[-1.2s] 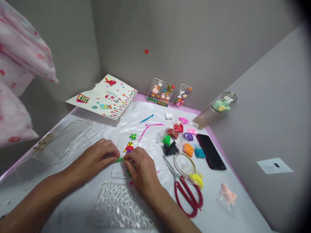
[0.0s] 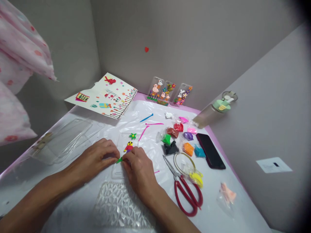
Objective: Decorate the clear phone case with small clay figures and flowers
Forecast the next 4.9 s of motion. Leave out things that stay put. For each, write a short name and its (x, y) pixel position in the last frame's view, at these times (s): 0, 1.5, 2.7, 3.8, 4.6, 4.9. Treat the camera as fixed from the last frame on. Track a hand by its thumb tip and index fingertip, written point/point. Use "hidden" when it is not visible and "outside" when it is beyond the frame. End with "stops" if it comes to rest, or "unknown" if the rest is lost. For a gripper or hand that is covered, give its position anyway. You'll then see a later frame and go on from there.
small bag of green clay: (166, 138) (166, 138) (144, 143) (138, 145) (166, 134) (161, 137)
left hand: (118, 157)/(117, 161) (116, 145)/(121, 147) (133, 138)/(129, 141) (132, 144)/(136, 147) (121, 126)/(123, 137) (124, 130)/(122, 135)
right hand: (125, 162)/(121, 161) (168, 144)/(165, 131) (145, 145)/(141, 132) (139, 150)/(137, 137) (164, 137)/(162, 131) (158, 139)/(154, 132)

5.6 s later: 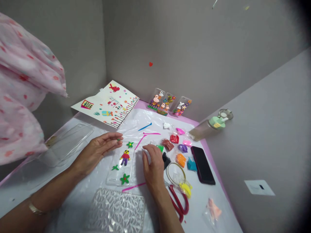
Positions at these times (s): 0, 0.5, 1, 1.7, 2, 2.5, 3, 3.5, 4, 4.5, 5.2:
small bag of green clay: (160, 148) (160, 148) (160, 148) (160, 148) (160, 148) (160, 148) (157, 151) (144, 151) (136, 156) (133, 157) (133, 157)
left hand: (120, 139)/(120, 137) (119, 139)/(117, 136) (119, 138)/(117, 136) (117, 134)/(117, 139) (119, 139)/(117, 138) (120, 139)/(117, 144) (122, 143)/(120, 147) (126, 151)/(129, 153) (126, 156)/(131, 159) stops
right hand: (146, 152)/(141, 148) (146, 152)/(140, 149) (146, 152)/(141, 150) (146, 152)/(140, 151) (149, 151)/(144, 148) (145, 153)/(142, 148) (154, 154)/(156, 142) (145, 154)/(143, 144) (138, 157)/(134, 145) (134, 160)/(133, 148) (134, 160)/(133, 149)

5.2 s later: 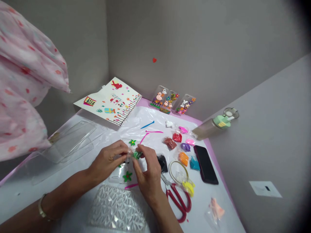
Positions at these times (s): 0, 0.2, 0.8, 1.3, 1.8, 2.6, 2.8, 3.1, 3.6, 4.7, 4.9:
small bag of green clay: (137, 155) (138, 153) (142, 151) (142, 152) (143, 152) (142, 153) (142, 155) (143, 156) (140, 153) (134, 157) (135, 156)
tiny piece of green clay: hidden hidden (126, 147) (126, 148) (124, 148) (122, 141) (123, 141) hidden hidden hidden hidden
left hand: (128, 154)/(133, 157) (129, 153)/(131, 155) (128, 145)/(128, 145) (129, 148)/(125, 147) (126, 148)/(121, 146) (123, 139)/(124, 140) (126, 142)/(124, 139) (124, 142)/(124, 141) (129, 150)/(130, 152) (131, 155)/(132, 157) (131, 154)/(129, 157)
right hand: (137, 158)/(137, 146) (138, 157)/(139, 145) (141, 154)/(144, 144) (142, 155)/(143, 146) (142, 154)/(142, 146) (142, 153)/(143, 146) (144, 150)/(142, 147) (148, 149)/(140, 147) (137, 156)/(140, 147) (133, 158)/(131, 150) (135, 157)/(134, 149)

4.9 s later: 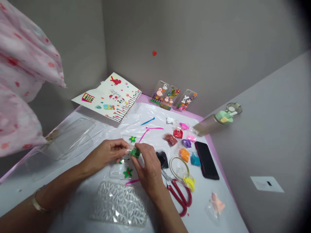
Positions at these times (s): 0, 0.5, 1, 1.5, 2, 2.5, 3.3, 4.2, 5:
small bag of green clay: (135, 152) (161, 140) (157, 144) stops
left hand: (131, 151)/(129, 154) (128, 140)/(127, 140) (124, 139)/(123, 143) (125, 136)/(121, 148) (128, 141)/(125, 146) (124, 141)/(128, 137) (125, 140)/(124, 141) (127, 140)/(121, 147) (130, 143)/(121, 154)
right hand: (135, 154)/(134, 145) (162, 142)/(161, 139) (156, 143)/(153, 141) (147, 146)/(143, 145) (144, 148)/(139, 147) (144, 148)/(139, 148) (142, 148)/(138, 150) (140, 149)/(136, 151) (133, 153)/(131, 152)

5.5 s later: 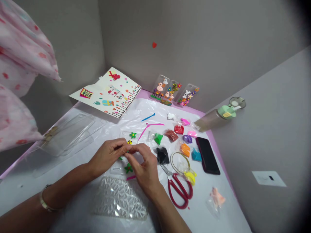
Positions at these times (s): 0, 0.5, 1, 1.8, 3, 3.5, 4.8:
small bag of yellow clay: (190, 177) (190, 177) (190, 177) (190, 177) (190, 177) (192, 176) (197, 173)
left hand: (134, 146)/(122, 156) (124, 134)/(116, 147) (124, 134)/(115, 146) (123, 136)/(115, 148) (116, 129)/(120, 130) (115, 127)/(117, 131) (118, 128)/(118, 129)
right hand: (127, 152)/(126, 151) (124, 155)/(123, 158) (122, 159)/(122, 167) (122, 156)/(122, 164) (141, 154)/(133, 155) (189, 171)/(187, 158) unknown

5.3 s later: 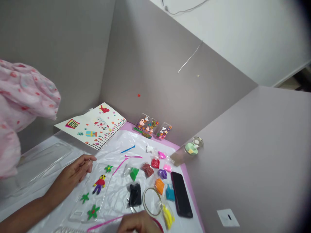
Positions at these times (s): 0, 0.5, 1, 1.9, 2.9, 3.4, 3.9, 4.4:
small bag of purple clay: (162, 173) (162, 173) (162, 174) (119, 187) (109, 186) (108, 183) (109, 184) (111, 186)
left hand: (94, 160)/(95, 161) (95, 161)/(95, 162) (95, 162)/(97, 163) (104, 185)/(110, 187) (104, 189)/(97, 195) (104, 204)/(99, 211) (105, 211)/(99, 210) (107, 203)/(103, 204)

